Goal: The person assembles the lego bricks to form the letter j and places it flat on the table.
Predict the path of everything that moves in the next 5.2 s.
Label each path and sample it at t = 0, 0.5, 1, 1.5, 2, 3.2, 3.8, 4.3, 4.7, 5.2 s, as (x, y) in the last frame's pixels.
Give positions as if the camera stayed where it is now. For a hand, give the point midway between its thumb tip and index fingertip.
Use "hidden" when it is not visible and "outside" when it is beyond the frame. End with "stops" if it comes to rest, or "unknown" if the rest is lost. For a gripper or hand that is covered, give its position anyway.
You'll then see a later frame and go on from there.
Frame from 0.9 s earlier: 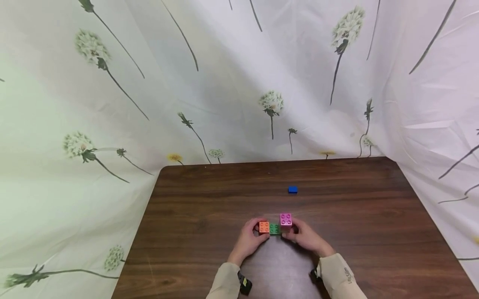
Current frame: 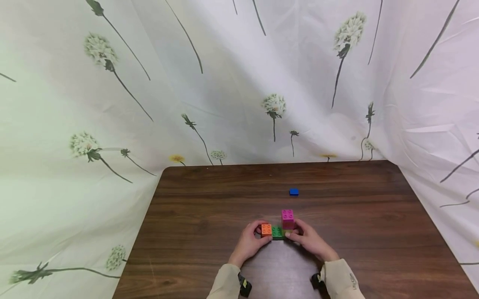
blue lego brick: (294, 192) (294, 192) (294, 192) (294, 192) (294, 192) (294, 192) (293, 192) (292, 192) (287, 194) (284, 194)
right hand: (276, 227) (276, 228) (276, 227) (276, 227) (276, 227) (285, 215) (287, 198) (285, 198) (282, 200) (279, 200)

